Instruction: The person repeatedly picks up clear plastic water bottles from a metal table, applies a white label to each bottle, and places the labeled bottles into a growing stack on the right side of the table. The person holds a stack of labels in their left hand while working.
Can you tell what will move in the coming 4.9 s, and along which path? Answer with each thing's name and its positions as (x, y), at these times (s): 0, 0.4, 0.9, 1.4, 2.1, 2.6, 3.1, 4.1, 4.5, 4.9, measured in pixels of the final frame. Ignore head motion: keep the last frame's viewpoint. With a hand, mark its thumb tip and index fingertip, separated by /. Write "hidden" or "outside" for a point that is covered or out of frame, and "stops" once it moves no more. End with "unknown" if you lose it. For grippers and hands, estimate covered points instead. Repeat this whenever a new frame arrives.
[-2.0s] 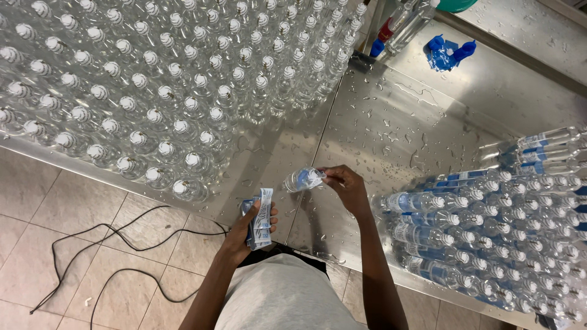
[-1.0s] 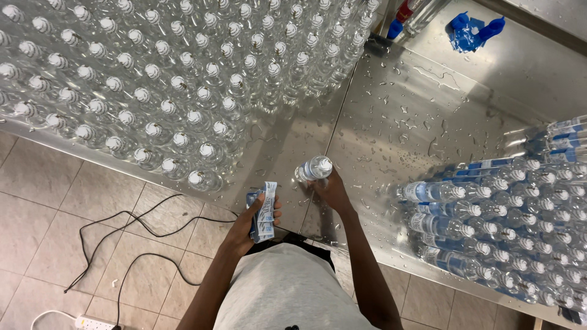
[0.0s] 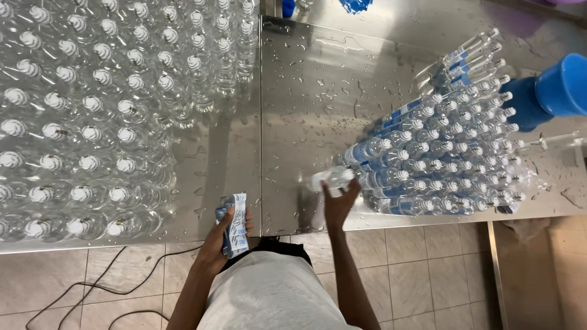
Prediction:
stack of blue and white labels: (235, 225) (219, 234) (183, 260) (223, 224) (233, 233) (222, 227) (222, 228) (208, 238) (204, 243) (213, 238)
clear plastic water bottle: (330, 179) (368, 149) stops
clear plastic water bottle: hidden hidden (202, 79) (247, 175) (244, 178) (244, 178) (244, 178) (244, 179) (245, 179) (253, 179)
blue and white sleeve label: (322, 181) (356, 153) stops
blue and white sleeve label: hidden hidden hidden hidden (246, 208) (256, 171) (249, 174) (243, 180) (243, 180) (250, 178)
left hand: (232, 209)/(247, 210) (213, 218)/(229, 211) (172, 246)/(193, 237) (218, 203)/(241, 204) (233, 205)/(251, 212) (212, 206)/(232, 201) (214, 208)/(233, 205) (198, 218)/(219, 213) (195, 222)/(216, 217) (203, 219)/(225, 218)
right hand: (319, 182)/(355, 175) (293, 179)/(308, 166) (192, 91)/(218, 72) (238, 187)/(259, 165) (260, 199)/(260, 188) (262, 157)/(261, 151) (254, 188)/(258, 155) (239, 192)/(249, 165) (236, 193)/(248, 170) (243, 190)/(266, 163)

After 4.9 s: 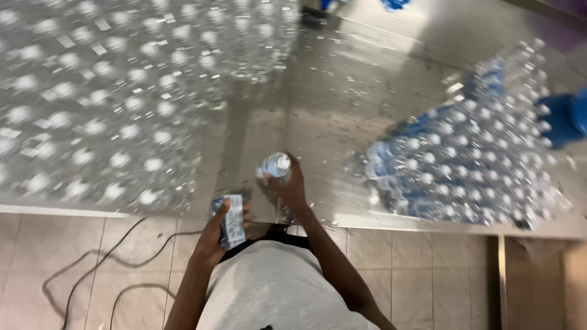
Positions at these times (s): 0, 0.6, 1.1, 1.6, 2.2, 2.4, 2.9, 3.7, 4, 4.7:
stack of blue and white labels: (231, 221) (255, 214) (222, 231) (238, 215) (270, 224) (271, 219) (262, 218) (246, 201) (244, 204) (244, 208)
clear plastic water bottle: (275, 167) (390, 168) stops
clear plastic water bottle: hidden hidden (209, 83) (256, 145) (270, 162) stops
blue and white sleeve label: (271, 167) (376, 171) stops
blue and white sleeve label: hidden hidden hidden hidden (275, 215) (277, 213) (267, 205) (268, 163) (268, 161) (273, 158)
left hand: (225, 201)/(244, 203) (256, 194)/(269, 199) (213, 211)/(231, 209) (232, 191)/(256, 195) (276, 196)/(287, 208) (275, 196)/(286, 205) (263, 189)/(280, 200) (239, 185)/(259, 186) (237, 189)/(256, 188) (237, 194)/(254, 193)
right hand: (264, 177)/(288, 153) (378, 199)/(414, 214) (204, 108)/(230, 81) (243, 153)/(266, 132) (278, 207)/(278, 194) (282, 205)/(281, 191) (282, 190)/(282, 182) (290, 147)/(289, 140) (288, 151)/(286, 145) (275, 173)/(285, 129)

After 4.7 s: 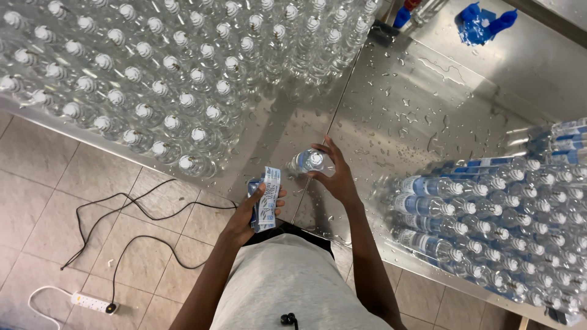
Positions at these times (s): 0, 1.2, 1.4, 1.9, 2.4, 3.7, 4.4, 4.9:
stack of blue and white labels: (267, 199) (260, 206) (269, 205) (274, 207) (272, 206) (249, 211) (273, 217) (257, 202)
clear plastic water bottle: (308, 162) (311, 163) (351, 172) (410, 164) (438, 169) (445, 169) stops
blue and white sleeve label: (311, 161) (302, 164) (340, 172) (403, 163) (431, 169) stops
blue and white sleeve label: hidden hidden hidden hidden hidden hidden (294, 198) (300, 156)
left hand: (264, 184)/(280, 187) (258, 191)/(275, 196) (269, 188)/(283, 195) (275, 191)/(288, 190) (270, 193)/(283, 190) (248, 189)/(270, 199) (287, 193)/(297, 205) (256, 178)/(276, 182)
right hand: (306, 175)/(328, 135) (300, 173)/(333, 148) (338, 176)/(374, 161) (416, 161)/(428, 146) (461, 161)/(462, 160) (273, 167)/(301, 155) (304, 188)/(311, 177) (312, 147)/(313, 142)

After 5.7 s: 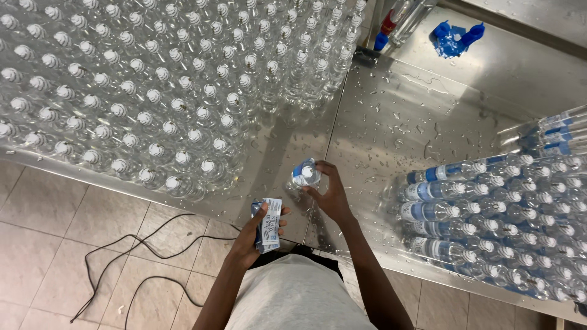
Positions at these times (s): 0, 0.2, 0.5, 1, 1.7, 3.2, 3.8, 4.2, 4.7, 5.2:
stack of blue and white labels: (269, 225) (259, 227) (230, 240) (229, 292) (210, 238) (253, 234) (278, 223) (256, 225) (221, 232) (265, 219)
clear plastic water bottle: (303, 177) (301, 177) (298, 178) (295, 178) (295, 175) (300, 177) (427, 233) stops
clear plastic water bottle: hidden hidden hidden hidden hidden hidden hidden hidden (216, 175) (299, 178)
blue and white sleeve label: (304, 174) (302, 176) (293, 181) (291, 182) (290, 178) (297, 178) (411, 231) stops
left hand: (266, 206)/(284, 208) (255, 204)/(275, 206) (214, 222)/(238, 216) (207, 284)/(228, 265) (198, 215)/(224, 212) (251, 214)/(267, 214) (283, 204)/(298, 210) (258, 205)/(275, 209) (216, 211)/(241, 211) (268, 192)/(287, 208)
right hand: (303, 188)/(317, 166) (301, 189)/(323, 161) (293, 192)/(305, 167) (286, 187)/(297, 163) (283, 186)/(302, 166) (286, 182)/(307, 167) (387, 226)/(425, 246) (281, 197)/(284, 188) (211, 186)/(226, 163) (288, 193)/(315, 174)

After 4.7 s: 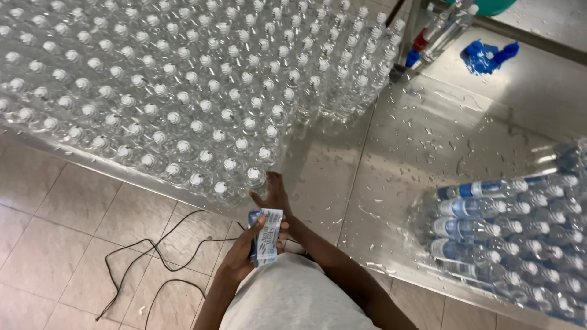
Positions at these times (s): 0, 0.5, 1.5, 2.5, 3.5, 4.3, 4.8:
stack of blue and white labels: (266, 237) (308, 227) (313, 224) (302, 218) (295, 223) (319, 226) (298, 226)
clear plastic water bottle: (255, 182) (335, 188) (346, 187) (344, 186) (334, 189) (435, 231) (450, 229)
blue and white sleeve label: hidden hidden (344, 196) (347, 185) (330, 190) (418, 225) (432, 227)
left hand: (263, 216)/(284, 217) (313, 201)/(328, 217) (319, 198)/(332, 211) (304, 198)/(317, 204) (295, 201)/(309, 207) (325, 206)/(336, 214) (301, 205)/(313, 212)
right hand: (250, 192)/(265, 171) (324, 202)/(351, 186) (357, 193)/(356, 186) (339, 195)/(354, 170) (324, 199)/(337, 184) (420, 225)/(458, 246) (365, 207)/(380, 200)

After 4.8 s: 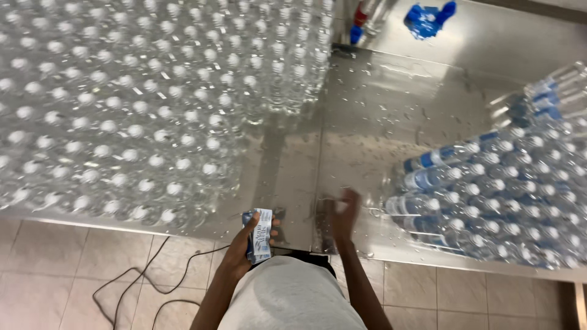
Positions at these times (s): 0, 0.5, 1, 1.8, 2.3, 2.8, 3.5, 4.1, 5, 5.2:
stack of blue and white labels: (260, 236) (237, 239) (278, 233) (280, 239) (270, 226) (270, 226) (270, 226) (268, 226) (259, 229) (258, 230)
clear plastic water bottle: hidden (228, 178) (298, 184) stops
blue and white sleeve label: hidden hidden hidden (293, 224) (296, 187) (311, 176) (307, 179) (306, 177) (296, 186) (296, 183)
left hand: (258, 214)/(273, 217) (227, 216)/(251, 215) (281, 210)/(295, 221) (285, 212)/(295, 224) (266, 204)/(285, 208) (266, 205)/(284, 206) (265, 206)/(283, 207) (262, 206)/(280, 207) (253, 209)/(271, 209) (252, 211)/(271, 211)
right hand: (329, 198)/(342, 189) (218, 191)/(236, 166) (307, 208)/(312, 200) (304, 212)/(302, 205) (312, 176)/(308, 169) (326, 166)/(326, 160) (320, 177)/(320, 170) (303, 187)/(310, 169) (292, 195)/(310, 170) (291, 194)/(306, 173)

